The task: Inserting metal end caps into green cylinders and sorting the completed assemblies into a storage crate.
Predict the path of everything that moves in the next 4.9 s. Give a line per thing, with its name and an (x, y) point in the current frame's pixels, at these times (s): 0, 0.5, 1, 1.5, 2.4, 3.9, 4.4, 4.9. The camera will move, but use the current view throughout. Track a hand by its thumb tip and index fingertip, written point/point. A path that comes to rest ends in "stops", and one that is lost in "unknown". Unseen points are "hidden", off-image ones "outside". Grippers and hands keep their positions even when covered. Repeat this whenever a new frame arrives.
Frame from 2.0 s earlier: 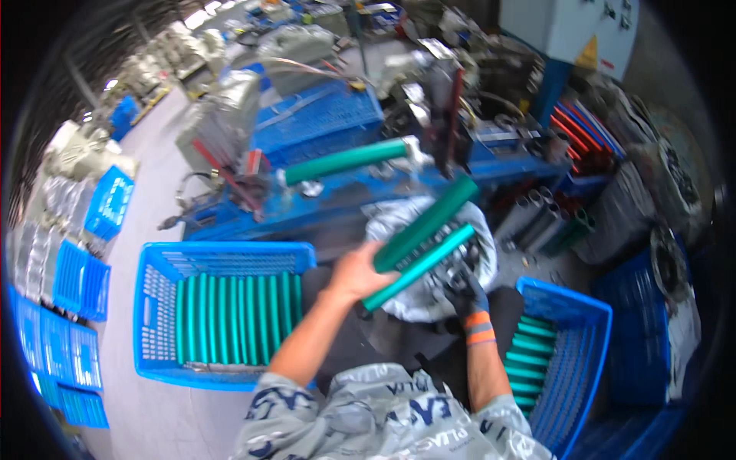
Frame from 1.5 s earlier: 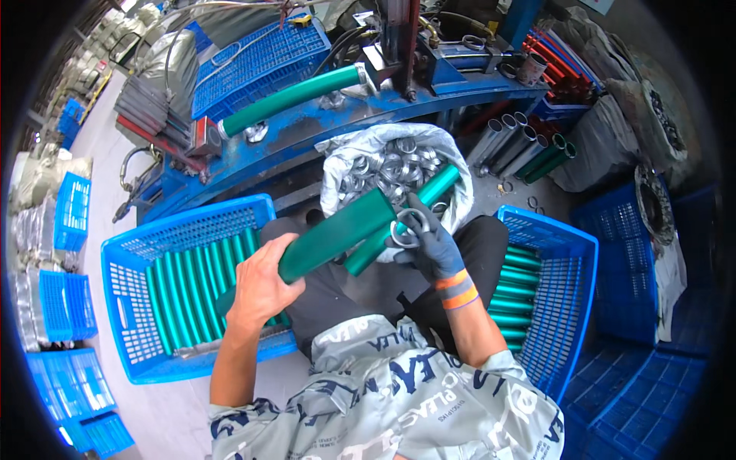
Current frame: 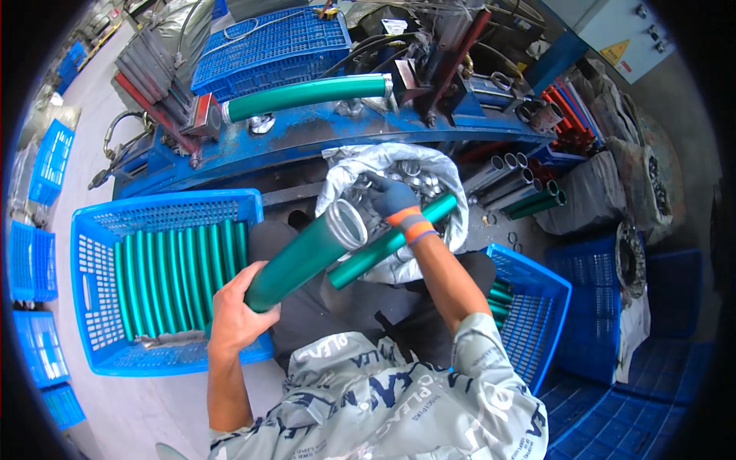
green cylinder: (306, 93) (306, 93) (306, 93) (306, 93) (298, 91) (559, 241) (497, 374) (441, 385)
green cylinder: (297, 264) (185, 246) (293, 265) (286, 277) (227, 234) (299, 92) (311, 93) (311, 93)
green cylinder: (389, 243) (389, 243) (389, 243) (389, 243) (389, 243) (389, 243) (385, 227) (380, 181)
metal end cap ring: (346, 223) (112, 168) (166, 279) (150, 291) (147, 280) (212, 118) (225, 115) (225, 115)
metal end cap ring: hidden hidden (399, 243) (399, 256) (314, 195) (382, 86) hidden hidden
left hand: (278, 303)/(269, 265) (234, 271)/(223, 237) (241, 268)/(261, 249) (245, 280)/(254, 261) (194, 254)/(213, 237) (292, 86)/(297, 102) (398, 247)/(390, 214) (405, 219)/(401, 182)
right hand: (373, 193)/(374, 179) (377, 200)/(379, 196) (421, 258)/(411, 218) (402, 273)/(400, 230) (329, 92)/(336, 62) (524, 305)/(517, 280) (480, 375)/(483, 379) (438, 383)/(431, 390)

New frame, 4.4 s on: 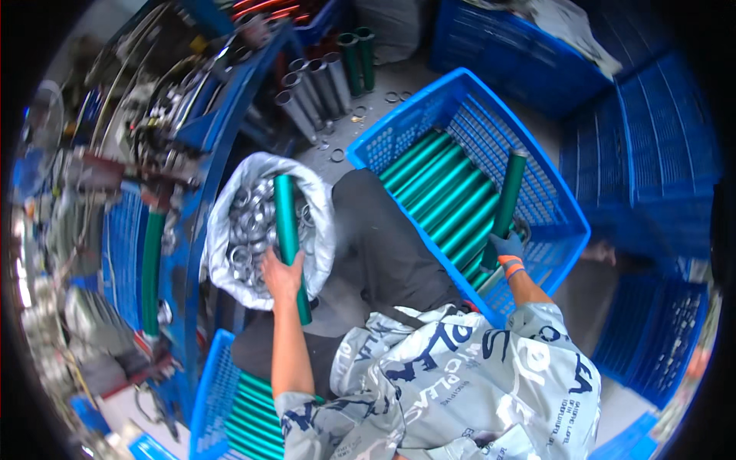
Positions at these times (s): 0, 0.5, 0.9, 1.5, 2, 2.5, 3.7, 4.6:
green cylinder: (506, 209) (490, 257) (492, 258) hidden hidden hidden hidden hidden
green cylinder: (289, 247) (234, 252) (233, 284) (248, 342) (265, 364) (272, 373) (266, 366) (236, 411)
metal end cap ring: hidden hidden hidden hidden (277, 275) (265, 310) (249, 322) outside
left hand: (298, 257)/(268, 248) (260, 254)/(231, 241) (262, 286)/(226, 273) (271, 364)/(239, 358) (270, 386)/(244, 376) (271, 394)/(248, 379) (276, 396)/(245, 383) (218, 425)/(212, 407)
right hand: (490, 232)/(499, 227) (482, 263)/(487, 271) (474, 259)/(477, 254) (303, 260)/(287, 251) (283, 268)/(281, 273) (284, 318)/(259, 294) (287, 283)/(270, 286) (281, 249)/(276, 255)

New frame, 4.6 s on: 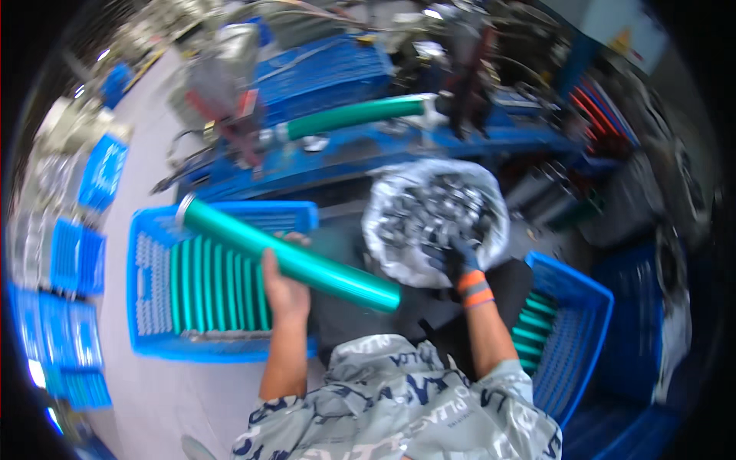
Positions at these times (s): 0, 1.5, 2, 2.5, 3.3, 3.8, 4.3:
green cylinder: (354, 114) (354, 114) (354, 114) (371, 113) (607, 205) (598, 247) (511, 425)
green cylinder: (287, 259) (334, 256) (325, 234) (298, 222) (363, 114) (360, 114) (358, 111)
metal end cap ring: (282, 132) (282, 132) (282, 132) (306, 128) (653, 113) (637, 158) (556, 420)
metal end cap ring: (429, 107) (429, 107) (429, 107) (445, 111) (521, 300) (531, 336) (460, 426)
metal end cap ring: (185, 210) (217, 262) (238, 253) (216, 248) (286, 132) (283, 131) hidden
metal end cap ring: hidden (441, 246) (407, 216) (382, 193) (437, 103) (433, 104) hidden
metal end cap ring: hidden (457, 275) (454, 233) hidden hidden hidden hidden
left hand: (274, 249)/(287, 233) (310, 259)/(319, 243) (291, 242)/(310, 231) (280, 228)/(295, 219) (361, 105)/(363, 114) (358, 105)/(363, 118) (349, 124)/(353, 129)
right hand: (459, 239)/(445, 234) (438, 254)/(439, 224) (447, 238)/(452, 221) (403, 115)/(401, 87) (573, 270)/(561, 246) (565, 296)/(578, 285) (496, 419)/(494, 428)

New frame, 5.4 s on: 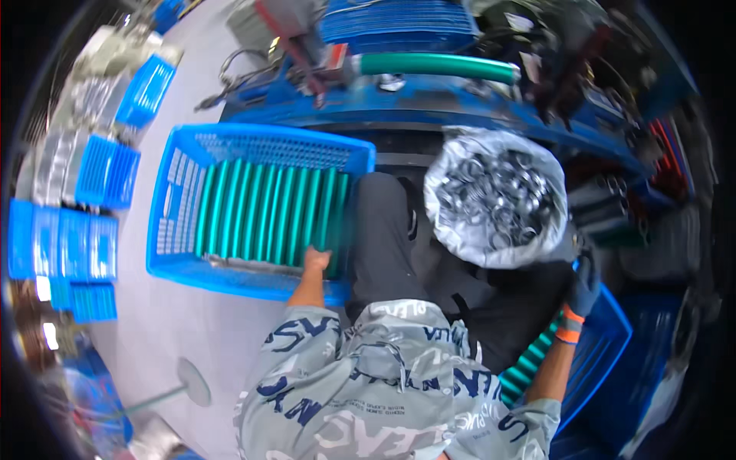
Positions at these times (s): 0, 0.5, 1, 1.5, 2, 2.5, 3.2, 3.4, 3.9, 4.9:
green cylinder: hidden (314, 225) (312, 213) (272, 169) (402, 219) (397, 238) (402, 227) (345, 172) (381, 217) (369, 189)
metal end cap ring: hidden hidden hidden hidden (520, 223) (509, 245) (496, 220) (319, 70) (235, 202) (268, 198)
metal end cap ring: hidden hidden hidden hidden (537, 253) (521, 281) (511, 258) (510, 232) (507, 237) (461, 189)
metal end cap ring: hidden hidden hidden hidden (549, 268) (530, 295) (521, 276) (509, 257) (512, 276) hidden
left hand: (333, 252)/(315, 247) (323, 262)/(310, 258) (340, 249)/(339, 248) (290, 180)/(271, 168) (392, 237)/(407, 193) (385, 252)/(418, 214) (391, 243)/(417, 205) (376, 210)/(368, 181) (327, 212)/(354, 199) (320, 191)/(346, 184)
right hand: (583, 268)/(588, 256) (501, 236)/(513, 221) (513, 236)/(523, 220) (518, 229)/(523, 226) (546, 238)/(526, 211) (516, 278)/(524, 216) (510, 246)/(506, 211) (517, 234)/(510, 220) (508, 255)/(509, 218) (496, 234)/(501, 224)

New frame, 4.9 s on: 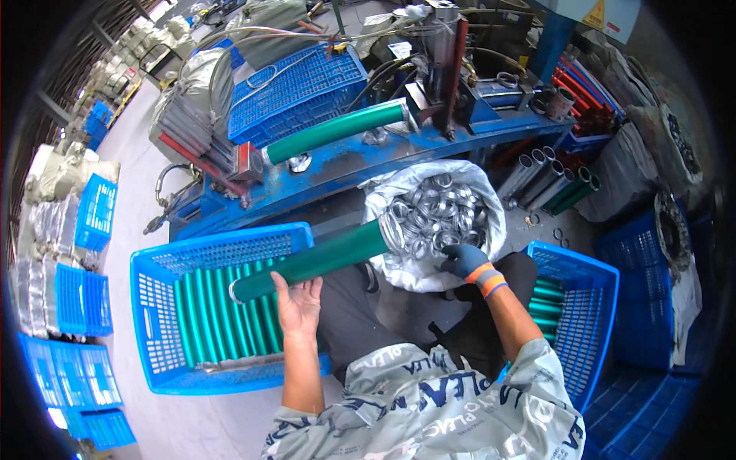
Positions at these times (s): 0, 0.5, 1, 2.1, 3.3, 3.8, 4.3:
green cylinder: (336, 129) (334, 126) (511, 54) (549, 340) (542, 275) (544, 274) (534, 276)
green cylinder: (313, 261) (271, 269) (328, 143) (331, 124) stops
metal end cap ring: (266, 156) (266, 149) outside (594, 321) (578, 281) stops
metal end cap ring: (405, 110) (405, 103) hidden (499, 357) (509, 265) (511, 263) (502, 265)
metal end cap ring: (233, 292) (203, 311) (241, 173) (263, 153) stops
metal end cap ring: (390, 233) (336, 223) (418, 119) hidden hidden hidden hidden
left hand: (272, 276)/(293, 263) (248, 287)/(259, 274) (315, 147)/(317, 147) (318, 160)/(318, 160) (308, 233)/(300, 230) (312, 233)/(304, 230) (320, 233)/(312, 232)
right hand: (442, 258)/(444, 247) (361, 125)/(352, 103) (484, 146)/(496, 113) (534, 340)/(533, 347) (522, 287)/(531, 286) (522, 279)/(531, 284) (576, 283)/(576, 288)

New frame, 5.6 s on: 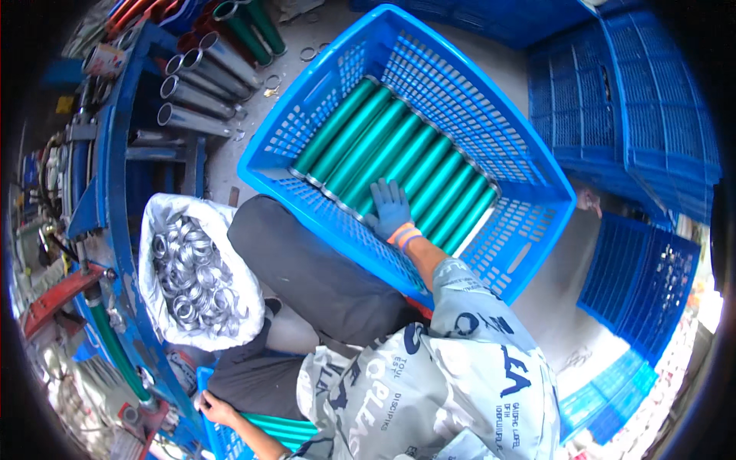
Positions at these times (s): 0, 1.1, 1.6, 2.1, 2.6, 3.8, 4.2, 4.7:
green cylinder: hidden hidden (272, 385) (270, 376) (264, 447) (211, 426) (206, 428) (221, 438)
metal end cap ring: hidden hidden hidden hidden hidden (186, 324) (197, 367) (196, 391)
left hand: (204, 390)/(203, 391) (289, 383)/(286, 384) (301, 385)/(302, 389) (298, 377)/(300, 382) (258, 434)/(257, 438) (230, 438)/(202, 429) (224, 437)/(196, 430) (237, 446)/(207, 435)
right hand: (373, 221)/(382, 189) (212, 327)/(185, 308) (252, 311)/(242, 293) (204, 316)/(173, 305) (204, 301)/(205, 287) (184, 318)/(189, 318) (214, 381)/(178, 350) (205, 391)/(170, 360)

